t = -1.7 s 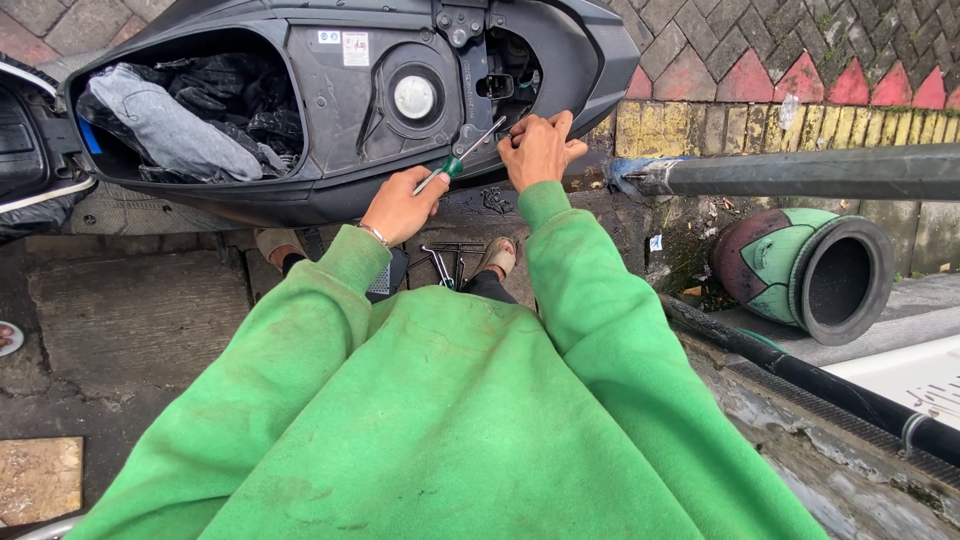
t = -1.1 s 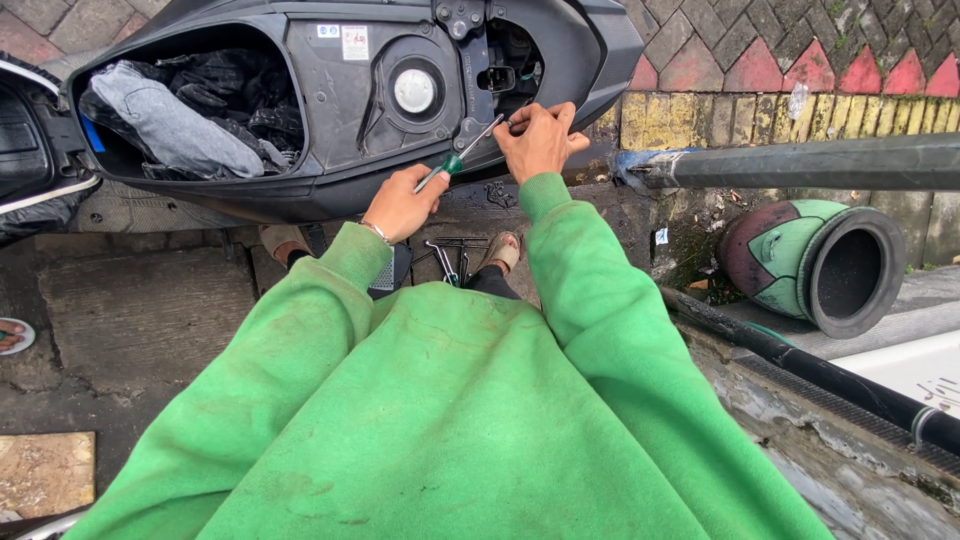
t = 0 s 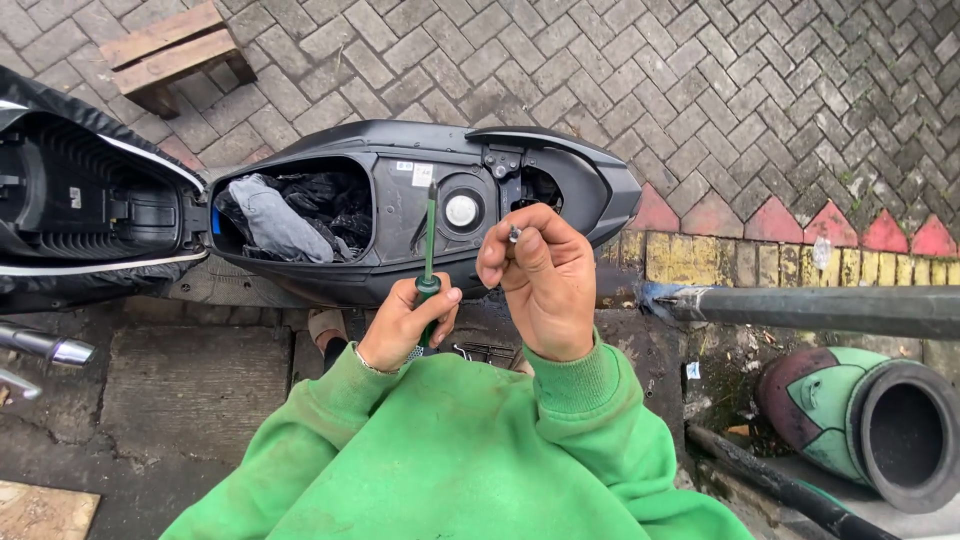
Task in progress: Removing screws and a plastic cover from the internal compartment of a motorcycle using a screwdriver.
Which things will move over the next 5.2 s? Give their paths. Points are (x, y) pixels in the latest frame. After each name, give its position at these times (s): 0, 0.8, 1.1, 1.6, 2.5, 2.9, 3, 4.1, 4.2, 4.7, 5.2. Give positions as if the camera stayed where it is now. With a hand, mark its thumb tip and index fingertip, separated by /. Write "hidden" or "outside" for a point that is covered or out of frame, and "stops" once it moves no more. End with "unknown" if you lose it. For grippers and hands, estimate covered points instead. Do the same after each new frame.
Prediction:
green-handled screwdriver: (429, 262) (350, 284) (332, 289) (277, 334) (344, 244) (358, 251) (362, 277) (397, 292) (441, 291) (484, 283) (490, 208)
small silver screw: (514, 234) (486, 236) hidden hidden hidden hidden hidden hidden hidden hidden hidden
left hand: (458, 289)/(441, 320) (382, 297)/(375, 325) (364, 298)/(360, 325) (317, 338)/(336, 326) (381, 247)/(391, 245) (384, 257)/(400, 256) (386, 281)/(402, 282) (413, 303)/(425, 295) (448, 306)/(456, 291) (484, 302)/(487, 291) (502, 218)/(505, 222)
right hand: (524, 230)/(502, 233) (489, 245)/(490, 216) (456, 237)/(452, 228) (359, 298)/(375, 293) (368, 254)/(371, 224) (443, 220)/(449, 202) (462, 218)/(469, 205) (446, 319)/(435, 314) (445, 362)/(435, 331) (489, 317)/(481, 312) (517, 277)/(531, 239)

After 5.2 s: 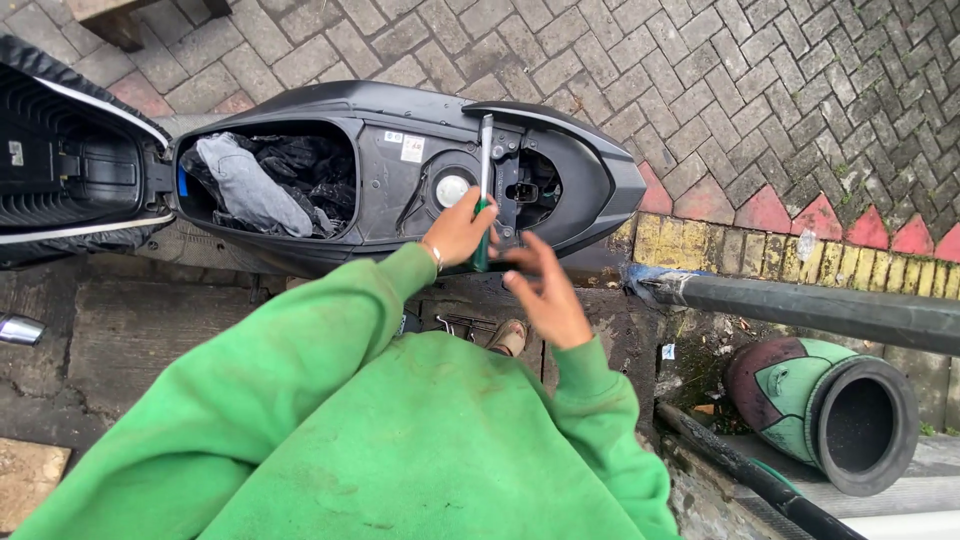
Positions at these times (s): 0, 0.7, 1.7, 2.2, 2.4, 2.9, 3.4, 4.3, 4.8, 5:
green-handled screwdriver: (483, 195) (490, 148) (489, 149) (490, 154) (490, 153) (489, 151) (489, 159) (490, 155) (492, 144) hidden
left hand: (495, 207)/(497, 211) (477, 158)/(485, 138) (473, 157)/(489, 143) (466, 162)/(486, 148) (464, 161)/(485, 148) (466, 154)/(484, 150) (462, 163)/(483, 157) (467, 159)/(483, 153) (469, 143)/(488, 137) (495, 127)/(489, 127)
right hand: (507, 276)/(524, 234) (604, 196)/(632, 170) (607, 192)/(635, 166) stops

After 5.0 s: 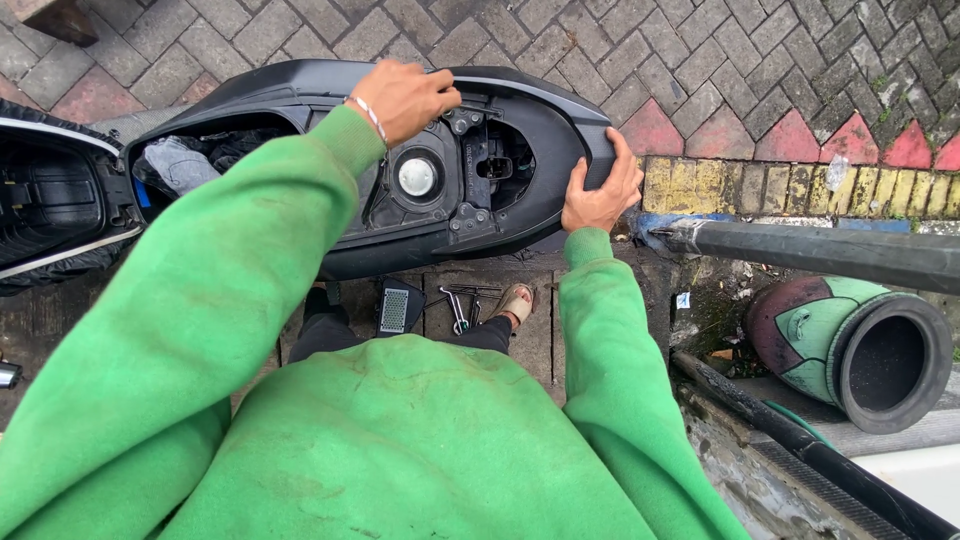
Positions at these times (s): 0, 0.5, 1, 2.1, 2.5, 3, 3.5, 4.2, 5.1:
green-handled screwdriver: hidden hidden hidden (488, 109) (508, 76) hidden hidden (486, 100) hidden
left hand: (443, 99)/(437, 100) (492, 70)/(482, 80) (488, 95)/(476, 103) (516, 99)/(508, 60) (508, 78)/(516, 53) (529, 89)/(487, 63) (506, 64)/(493, 51) (503, 80)/(464, 60) (506, 103)/(511, 58)

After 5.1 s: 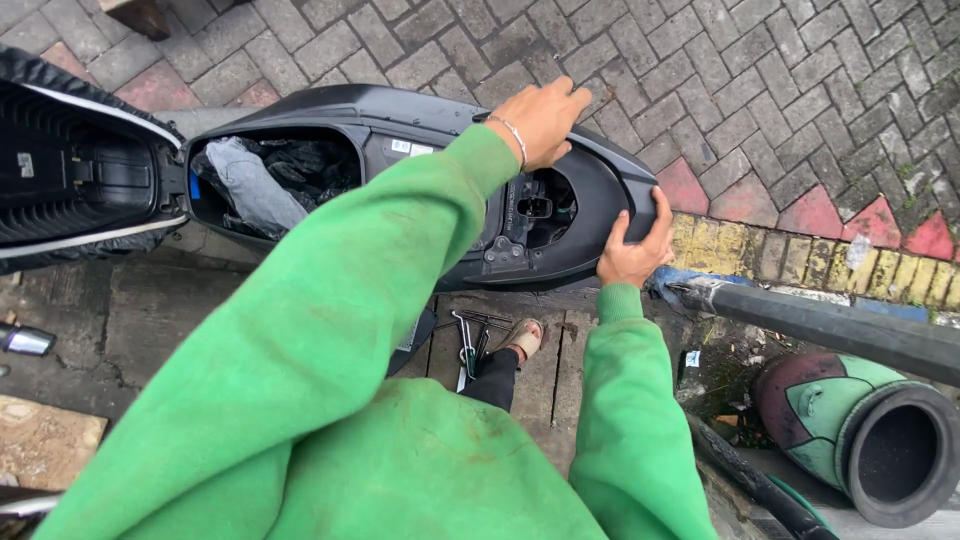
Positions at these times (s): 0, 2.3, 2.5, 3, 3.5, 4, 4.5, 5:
green-handled screwdriver: hidden hidden hidden (535, 148) (535, 138) (534, 128) (549, 125) (564, 122)
left hand: (564, 149)/(575, 109) (535, 134)/(523, 141) (538, 135)/(526, 138) (532, 157)/(531, 131) (548, 93)/(511, 83) (539, 121)/(530, 94) (550, 101)/(521, 77) (540, 130)/(534, 77)
right hand: (623, 216)/(655, 190) (596, 224)/(608, 215) (595, 225)/(609, 214) (597, 224)/(612, 214) (600, 227)/(612, 217) (598, 231)/(608, 218) (613, 224)/(611, 184) (561, 142)/(531, 92)

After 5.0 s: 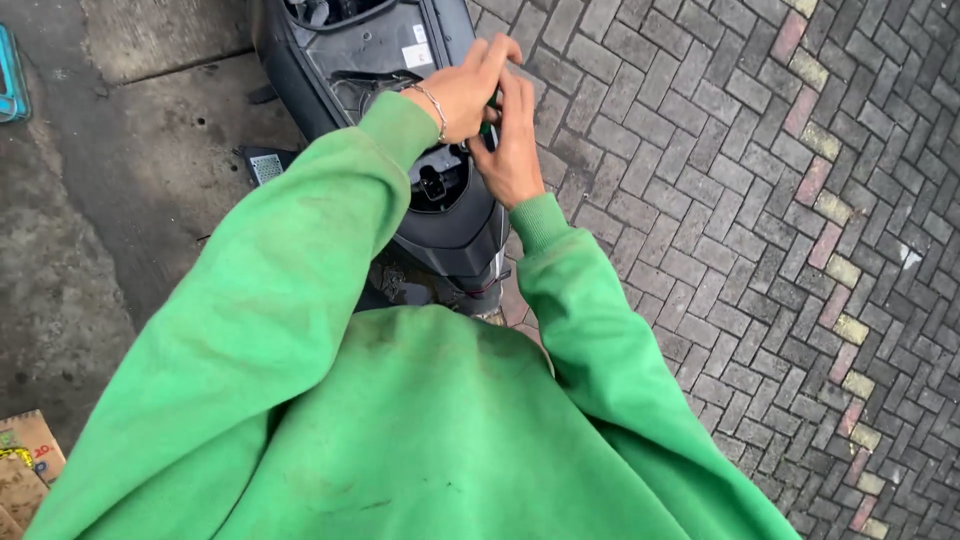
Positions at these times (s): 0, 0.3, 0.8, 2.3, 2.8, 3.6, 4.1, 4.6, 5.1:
green-handled screwdriver: (489, 123) (485, 104) (484, 100) (475, 96) (477, 108) (466, 94) stops
left hand: (473, 109)/(507, 70) (479, 118)/(485, 67) (486, 99)/(490, 52) (470, 73)/(492, 66) (496, 78)/(460, 68) (480, 77)/(473, 63) (477, 92)/(482, 71) (486, 86)/(461, 67) (477, 100)/(479, 71)
right hand: (473, 132)/(490, 64) (488, 119)/(483, 59) (485, 97)/(478, 64) (462, 103)/(477, 76) (454, 106)/(471, 78) (456, 105)/(459, 74) (474, 102)/(472, 78) (452, 110)/(466, 78) (472, 107)/(470, 84)

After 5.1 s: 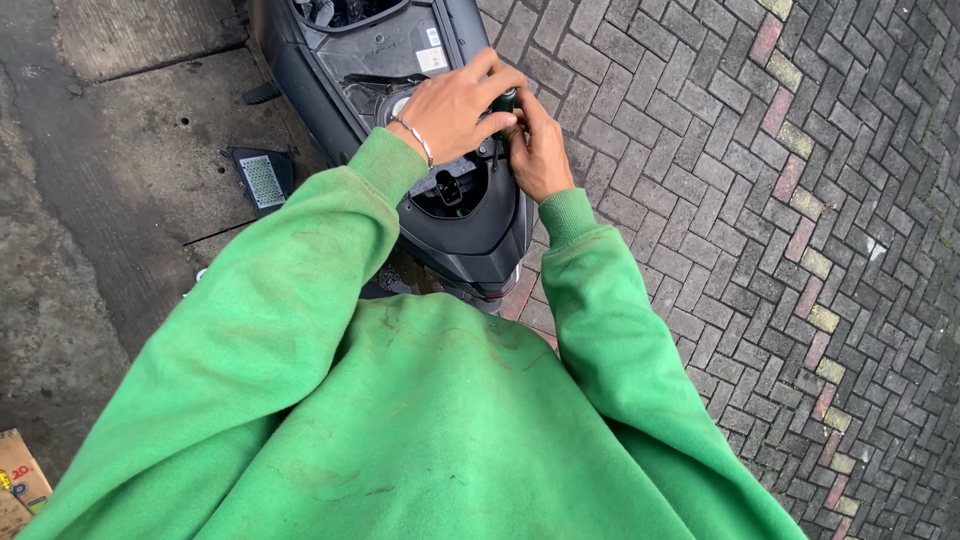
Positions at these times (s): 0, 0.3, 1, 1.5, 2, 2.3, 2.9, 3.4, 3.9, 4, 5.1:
green-handled screwdriver: (504, 111) (494, 112) (496, 121) (485, 134) (498, 128) (486, 128) (446, 149) (428, 167) (411, 179) stops
left hand: (511, 112)/(514, 83) (509, 107)/(486, 87) (500, 109)/(523, 88) (509, 97)/(464, 102) (512, 131)/(509, 100) (494, 133)/(482, 113) (446, 127)/(419, 128) (407, 154)/(395, 161) (366, 171)/(374, 178) (365, 173)/(375, 181) (366, 181)/(378, 189)
right hand: (504, 117)/(503, 95) (490, 129)/(491, 96) (500, 123)/(501, 119) (498, 148)/(495, 115) (498, 144)/(487, 106) (488, 149)/(489, 114) (495, 182)/(492, 169) (495, 174)/(497, 166) (494, 172)/(497, 163) stops

